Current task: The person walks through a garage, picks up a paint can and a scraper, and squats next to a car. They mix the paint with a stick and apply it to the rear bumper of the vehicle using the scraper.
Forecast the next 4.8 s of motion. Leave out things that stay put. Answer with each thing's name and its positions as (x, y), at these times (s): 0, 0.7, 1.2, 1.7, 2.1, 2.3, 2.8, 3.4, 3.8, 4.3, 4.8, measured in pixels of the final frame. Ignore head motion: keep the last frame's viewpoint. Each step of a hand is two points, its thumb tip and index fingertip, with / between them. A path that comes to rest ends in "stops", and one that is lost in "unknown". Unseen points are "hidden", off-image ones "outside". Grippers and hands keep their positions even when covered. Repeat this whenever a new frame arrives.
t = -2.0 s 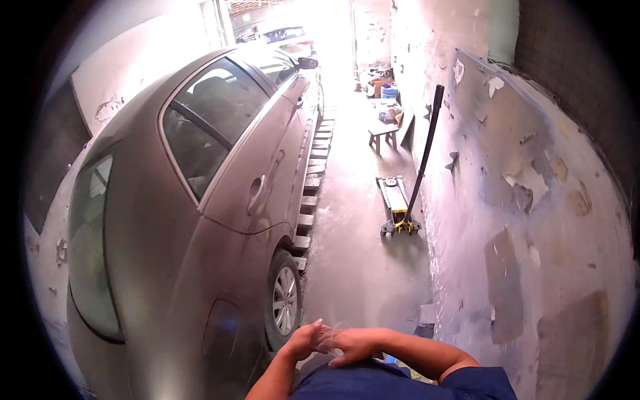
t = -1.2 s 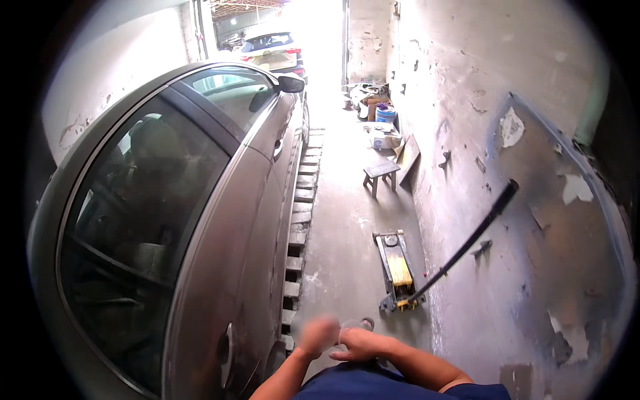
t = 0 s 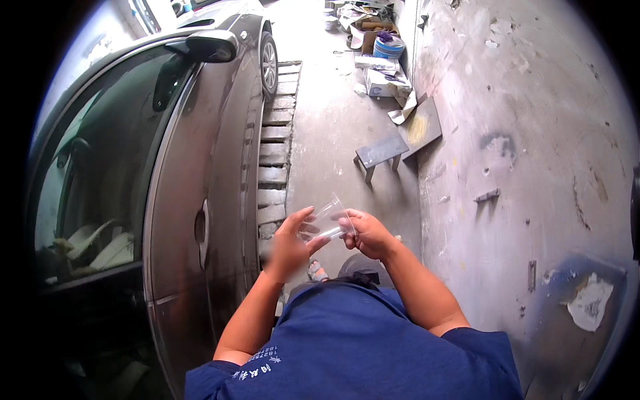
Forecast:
clear plastic cup: (326, 223) (342, 77) (326, 20) outside outside outside outside outside outside outside outside
left hand: (325, 240)/(313, 210) (328, 71)/(332, 77) (333, 29)/(322, 17) outside outside outside outside outside outside outside outside
right hand: (341, 220)/(333, 219) (353, 72)/(347, 74) (344, 12)/(339, 14) outside/(347, 5) outside outside outside outside outside outside outside

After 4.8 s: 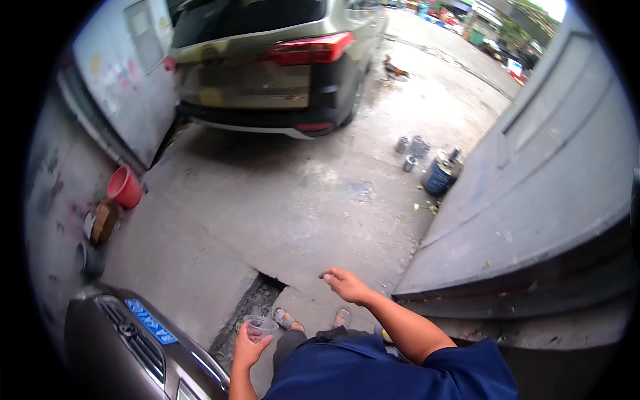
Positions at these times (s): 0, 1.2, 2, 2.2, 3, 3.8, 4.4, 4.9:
clear plastic cup: (260, 329) (174, 329) (113, 283) (103, 276) (75, 278) (78, 311) (79, 347) (76, 359)
left hand: (272, 338)/(251, 322) (163, 316)/(173, 326) (107, 279)/(116, 283) (98, 274)/(106, 277) (73, 278)/(77, 279) (75, 308)/(81, 311) (76, 345)/(82, 348) (74, 358)/(78, 360)
right hand: (326, 278)/(321, 278) (210, 215)/(215, 215) (146, 195)/(149, 196) (138, 197)/(140, 200) (89, 228)/(90, 229) (74, 271)/(74, 272) (66, 302)/(67, 302) (67, 323)/(67, 323)

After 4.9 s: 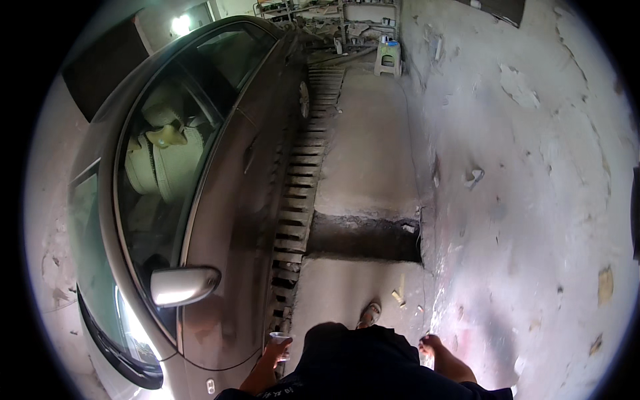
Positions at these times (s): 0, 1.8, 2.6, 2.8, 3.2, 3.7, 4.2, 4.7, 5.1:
clear plastic cup: (280, 345) (331, 126) (339, 80) (340, 73) (341, 61) (342, 51) (358, 41) (377, 56) (389, 59)
white paint can with grey pouring lid and handle: (384, 39) (384, 39) (384, 39) (384, 39) (384, 39) (384, 39) (399, 40) (385, 38) (371, 47)
left hand: (295, 336)/(287, 336) (339, 121)/(337, 129) (344, 78)/(342, 82) (345, 71)/(343, 76) (343, 58)/(340, 62) (347, 51)/(344, 54) (360, 40)/(356, 43) (378, 52)/(377, 60) (386, 55)/(391, 63)
right hand: (422, 341)/(422, 343) (422, 118)/(421, 119) (414, 82)/(416, 83) (402, 64)/(402, 65) (401, 63)/(401, 63) (395, 45)/(396, 46) (395, 38)/(395, 44) (389, 37)/(389, 39) (375, 41)/(375, 43)

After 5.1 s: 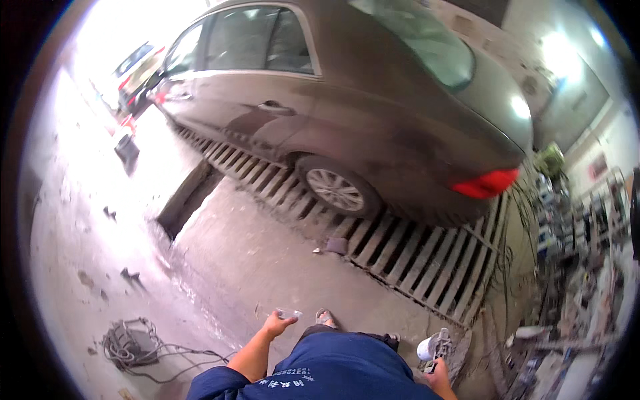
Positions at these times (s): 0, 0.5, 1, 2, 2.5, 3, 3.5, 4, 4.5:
clear plastic cup: (286, 317) (242, 329) (223, 306) (156, 256) (134, 219) (128, 200) (121, 179) (113, 165) (116, 154)
white paint can with grey pouring lid and handle: (434, 349) (378, 271) (294, 198) (188, 160) (181, 150) (176, 151) (157, 129) (141, 118) (134, 109)
left hand: (296, 320)/(279, 316) (246, 320)/(240, 330) (222, 294)/(225, 311) (155, 246)/(159, 258) (135, 212)/(135, 222) (128, 194)/(128, 205) (122, 172)/(122, 182) (114, 160)/(114, 167) (117, 149)/(117, 156)
right hand: (434, 360)/(432, 361) (384, 282)/(387, 288) (303, 203)/(312, 206) (199, 164)/(201, 166) (191, 155)/(190, 156) (177, 148)/(185, 154) (159, 128)/(167, 131) (144, 117)/(150, 119) (139, 109)/(141, 111)

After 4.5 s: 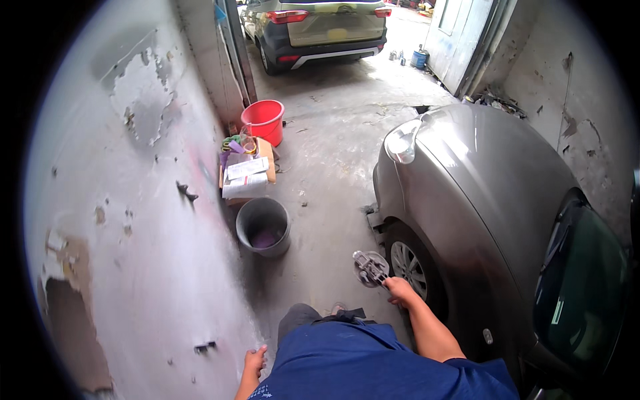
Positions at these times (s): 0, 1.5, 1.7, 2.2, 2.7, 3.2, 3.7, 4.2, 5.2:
clear plastic cup: (258, 357) (292, 134) (306, 117) (324, 79) (352, 70) (373, 48) (383, 55) (390, 50) (401, 42)
white paint can with grey pouring lid and handle: (371, 269) (378, 88) (391, 83) (411, 82) (425, 80) (435, 80) (440, 78) (442, 67) (441, 60)
left hand: (266, 347)/(256, 350) (302, 129)/(291, 138) (315, 111)/(304, 120) (332, 76)/(322, 82) (359, 68)/(349, 73) (378, 47)/(371, 50) (388, 54)/(380, 57) (395, 49)/(387, 52) (405, 42)/(398, 43)
right hand: (385, 282)/(385, 285) (386, 92)/(384, 99) (397, 85)/(396, 93) (415, 82)/(414, 89) (429, 77)/(430, 86) (439, 76)/(438, 84) (442, 75)/(442, 81) (442, 64)/(442, 69) (442, 58)/(443, 62)

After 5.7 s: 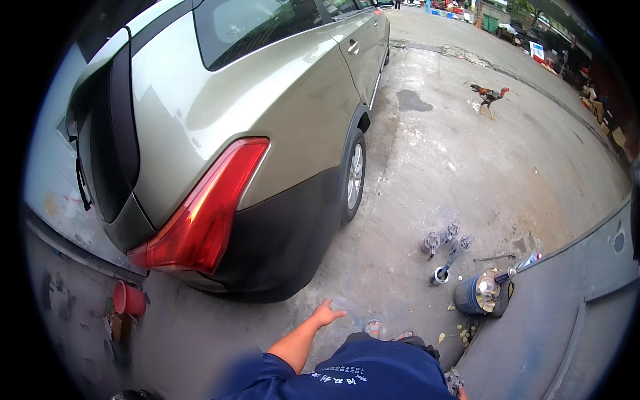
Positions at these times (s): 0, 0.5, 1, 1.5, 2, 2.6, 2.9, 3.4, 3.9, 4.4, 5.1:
clear plastic cup: (336, 307) (365, 275) (428, 239) (446, 250) (452, 258) (452, 257) (452, 256) (451, 257) (448, 256) (443, 265) (429, 230)
white paint can with grey pouring lid and handle: (454, 381) (473, 328) (500, 251) (484, 242) (485, 245) (485, 245) (484, 241) (480, 241) (478, 245) (477, 269) (487, 248)
left hand: (345, 314)/(329, 301) (374, 285)/(354, 272) (428, 254)/(424, 228) (440, 265)/(446, 233) (445, 272)/(452, 240) unknown
right hand: (458, 376)/(450, 383) (483, 333)/(477, 344) (515, 266)/(528, 269) (506, 245)/(520, 246) (511, 247)/(518, 249) (515, 247)/(516, 246) (513, 245)/(513, 243) (493, 246)/(512, 247) (493, 248)/(513, 253) (502, 268)/(501, 284) (510, 255)/(500, 256)

